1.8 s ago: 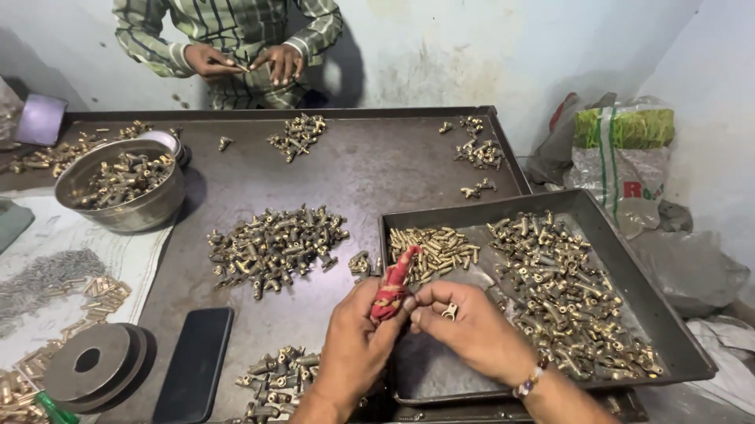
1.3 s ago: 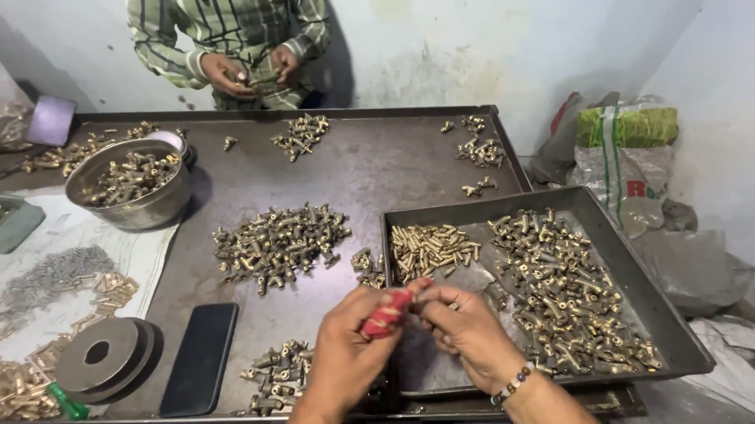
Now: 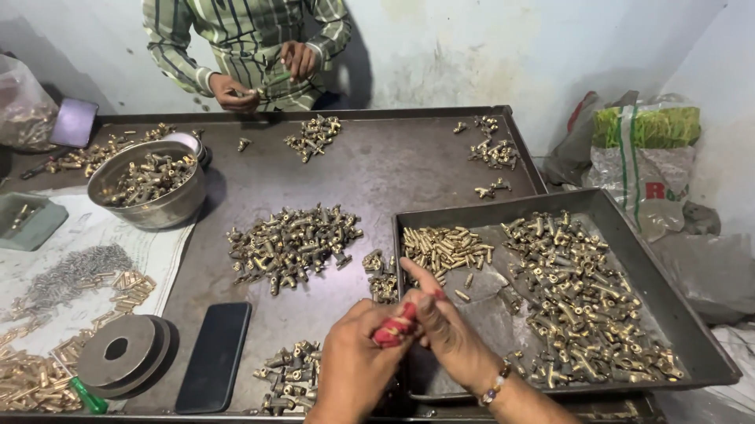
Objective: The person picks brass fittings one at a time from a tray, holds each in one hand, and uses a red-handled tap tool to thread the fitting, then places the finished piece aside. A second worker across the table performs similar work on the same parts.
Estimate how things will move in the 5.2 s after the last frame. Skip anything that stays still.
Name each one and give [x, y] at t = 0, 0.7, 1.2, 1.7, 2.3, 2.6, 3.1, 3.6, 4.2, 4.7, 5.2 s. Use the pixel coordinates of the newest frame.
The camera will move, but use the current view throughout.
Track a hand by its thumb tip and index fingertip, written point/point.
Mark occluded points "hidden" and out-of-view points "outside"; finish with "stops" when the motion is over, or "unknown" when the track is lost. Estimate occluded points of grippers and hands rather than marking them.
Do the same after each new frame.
red cloth-wrapped hand tool: [399, 325] [303, 213] [400, 270] [389, 314] [298, 342] [300, 339] [303, 314] [330, 321] [328, 298] [288, 229] [393, 315]
small brass pin: hidden [465, 268] [419, 276] [407, 329] [392, 321] [383, 331] [371, 331] [367, 329] hidden hidden hidden
brass valve fitting: hidden hidden hidden hidden hidden hidden [345, 333] [361, 334] hidden hidden hidden
small brass pin: [461, 296] [461, 296] [461, 296] [461, 296] [461, 296] [461, 296] [461, 296] [461, 296] [459, 290] [457, 286] [417, 339]
left hand: [406, 337]/[405, 312] [301, 227]/[295, 217] [398, 283]/[388, 270] [394, 328]/[391, 335] [297, 358]/[290, 341] [290, 357]/[289, 339] [327, 322]/[331, 326] [351, 332]/[350, 340] [333, 306]/[327, 292] [294, 235]/[278, 236] [403, 330]/[387, 328]
right hand: [433, 304]/[400, 311] [471, 270]/[463, 261] [433, 269]/[429, 271] [413, 353]/[406, 333] [409, 321]/[400, 317] [397, 335]/[389, 327] [381, 338]/[375, 328] [370, 344]/[370, 327] [380, 305]/[383, 278] [461, 291]/[465, 283] [419, 357]/[416, 354]

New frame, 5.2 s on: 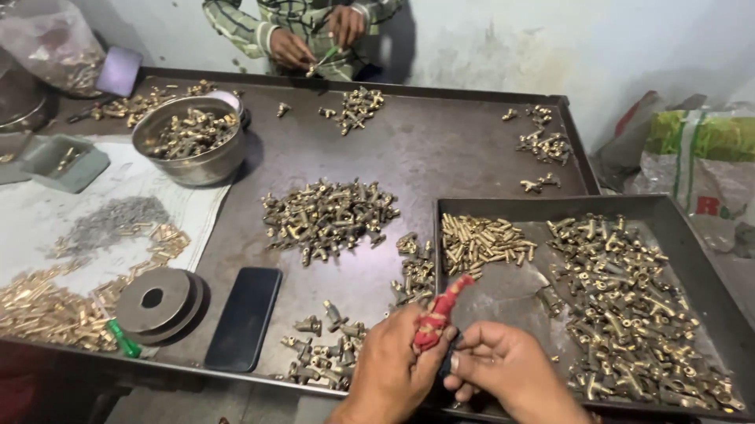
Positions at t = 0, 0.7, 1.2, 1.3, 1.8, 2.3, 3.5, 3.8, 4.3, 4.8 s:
red cloth-wrapped hand tool: [438, 314] [398, 308] [379, 283] [378, 274] [312, 318] [333, 296] [351, 227] [349, 239] [366, 255] [423, 258]
small brass pin: [457, 342] [433, 328] [417, 296] [417, 292] [410, 297] [402, 301] hidden hidden hidden hidden
left hand: [448, 332]/[430, 327] [420, 323]/[423, 336] [396, 298]/[392, 301] [392, 293]/[380, 294] [302, 332]/[310, 309] [347, 314]/[335, 299] [357, 245]/[342, 234] [361, 251]/[342, 239] [375, 271]/[366, 281] [429, 274]/[422, 279]
right hand: [457, 360]/[453, 356] [438, 333]/[434, 332] [416, 294]/[413, 301] [410, 293]/[409, 294] [413, 287]/[413, 284] [401, 302]/[399, 294] [451, 267]/[452, 250] [489, 263]/[487, 249] [470, 287]/[486, 276] [443, 302]/[444, 292]

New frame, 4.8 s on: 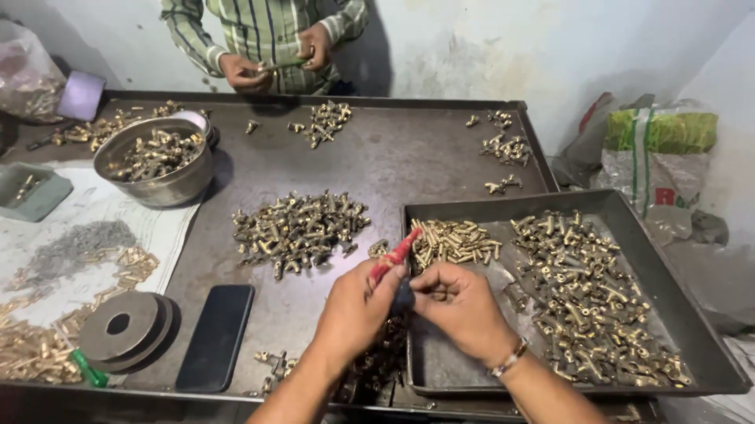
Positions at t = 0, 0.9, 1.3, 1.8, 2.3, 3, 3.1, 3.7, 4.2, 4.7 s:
red cloth-wrapped hand tool: [393, 258] [406, 324] [303, 277] [343, 295] [380, 301] [389, 305] [390, 304] [290, 215] [333, 324] [336, 322]
small brass pin: [412, 290] [415, 288] [417, 287] [409, 301] [412, 298] [413, 304] [412, 305] hidden hidden hidden
left hand: [399, 272]/[394, 278] [394, 340]/[386, 322] [310, 295]/[301, 288] [337, 313]/[344, 291] [387, 316]/[381, 299] [403, 321]/[398, 306] [404, 320]/[399, 305] [299, 226]/[281, 221] [332, 352]/[343, 326] [337, 339]/[336, 318]
right hand: [414, 299]/[415, 289] [418, 324]/[408, 319] [429, 290]/[424, 291] [417, 305]/[413, 299] [421, 301]/[418, 293] [420, 303]/[420, 295] [418, 306]/[415, 297] [415, 306]/[410, 287] [413, 307]/[409, 286] [456, 273]/[453, 264]

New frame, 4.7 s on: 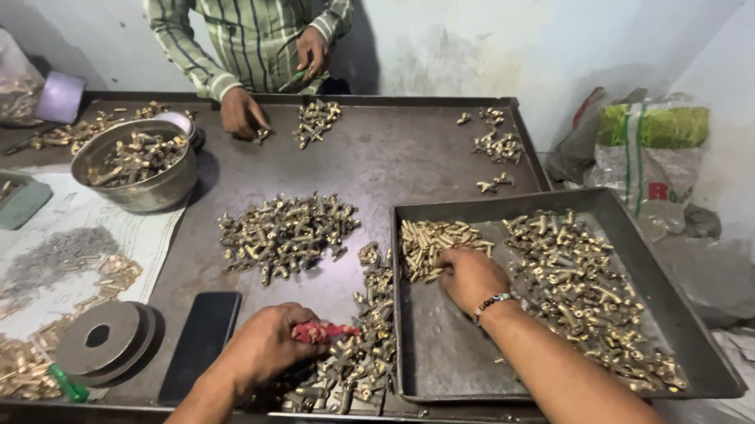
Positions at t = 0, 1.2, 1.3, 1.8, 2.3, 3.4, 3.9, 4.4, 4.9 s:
red cloth-wrapped hand tool: [319, 332] [372, 279] [389, 282] [366, 289] [377, 304] [365, 303] [276, 224] [303, 244] [358, 279]
small brass pin: hidden [399, 302] [408, 311] [420, 293] [414, 281] hidden hidden hidden hidden
brass valve fitting: hidden hidden [427, 318] [421, 321] [412, 294] [387, 308] hidden hidden hidden
left hand: [319, 350]/[319, 327] [386, 299]/[373, 301] [398, 300]/[383, 305] [381, 304]/[369, 298] [380, 320]/[370, 302] [373, 318]/[369, 308] [286, 238]/[268, 239] [312, 260]/[306, 266] [368, 297]/[357, 271]
right hand: [444, 277]/[441, 268] [409, 308]/[401, 309] [402, 321]/[394, 312] [423, 299]/[411, 302] [430, 284]/[423, 280] [396, 312]/[392, 288] [439, 273]/[440, 243] [427, 285]/[431, 268] [411, 281]/[402, 276]

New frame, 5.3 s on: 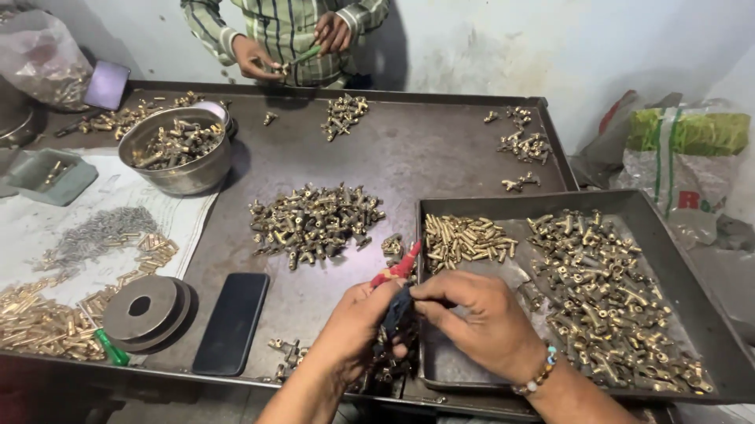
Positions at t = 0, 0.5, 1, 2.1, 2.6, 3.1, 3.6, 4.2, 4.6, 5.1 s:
red cloth-wrapped hand tool: [398, 270] [334, 311] [368, 343] [354, 314] [357, 298] [354, 283] [324, 235] [332, 242] [381, 282] [374, 275]
small brass pin: [413, 294] [422, 284] [407, 298] [398, 312] [382, 285] hidden hidden hidden hidden hidden
brass valve fitting: hidden hidden hidden [384, 319] [384, 303] [377, 282] hidden hidden hidden hidden
small brass pin: hidden hidden hidden hidden hidden hidden hidden hidden [443, 246] [416, 264]
left hand: [398, 283]/[409, 307] [340, 329]/[333, 316] [358, 349]/[370, 330] [373, 333]/[371, 316] [377, 312]/[378, 305] [371, 295]/[364, 279] [330, 251]/[322, 238] [327, 259]/[326, 239] [372, 287]/[379, 273] [394, 285]/[387, 282]
right hand: [421, 309]/[416, 294] [438, 285]/[430, 278] [420, 300]/[414, 293] [409, 319]/[400, 307] [399, 318]/[389, 288] [389, 281]/[385, 270] [412, 242]/[413, 222] [436, 272]/[440, 256] [446, 259]/[448, 250] [427, 263]/[414, 261]

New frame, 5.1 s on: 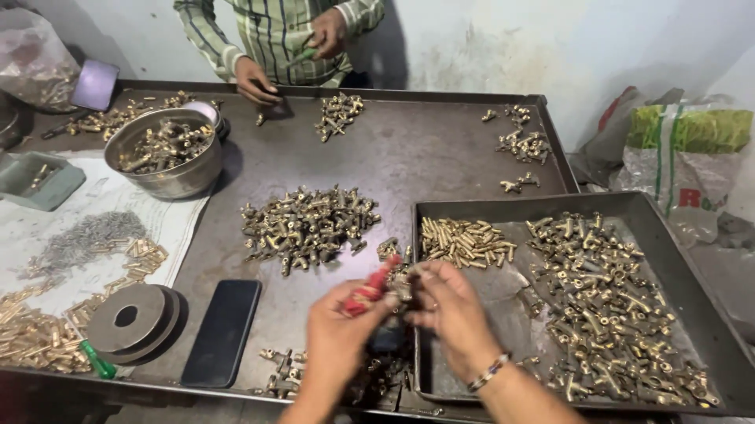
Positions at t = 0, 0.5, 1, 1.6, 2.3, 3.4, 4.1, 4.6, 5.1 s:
red cloth-wrapped hand tool: [368, 290] [401, 274] [361, 278] [413, 324] [393, 330] [308, 222] [404, 311] [377, 327] [321, 325]
small brass pin: [413, 277] [413, 291] [413, 308] [447, 286] hidden hidden hidden hidden hidden
brass valve fitting: [400, 292] [408, 344] [419, 337] [436, 308] [425, 320] hidden [333, 259] stops
small brass pin: hidden hidden hidden hidden hidden hidden hidden [412, 361] [397, 336]
left hand: [389, 301]/[382, 297] [408, 290]/[381, 283] [386, 288]/[358, 297] [435, 340]/[414, 307] [401, 351]/[403, 316] [306, 239]/[297, 225] [395, 333]/[395, 311] [400, 347]/[406, 357] [325, 348]/[316, 333]
right hand: [424, 276]/[411, 273] [412, 316]/[395, 321] [419, 309]/[404, 320] [453, 297]/[432, 293] [440, 321]/[433, 304] [452, 280]/[461, 268] [429, 316]/[413, 325] [420, 370]/[424, 363] [411, 347]/[406, 335]

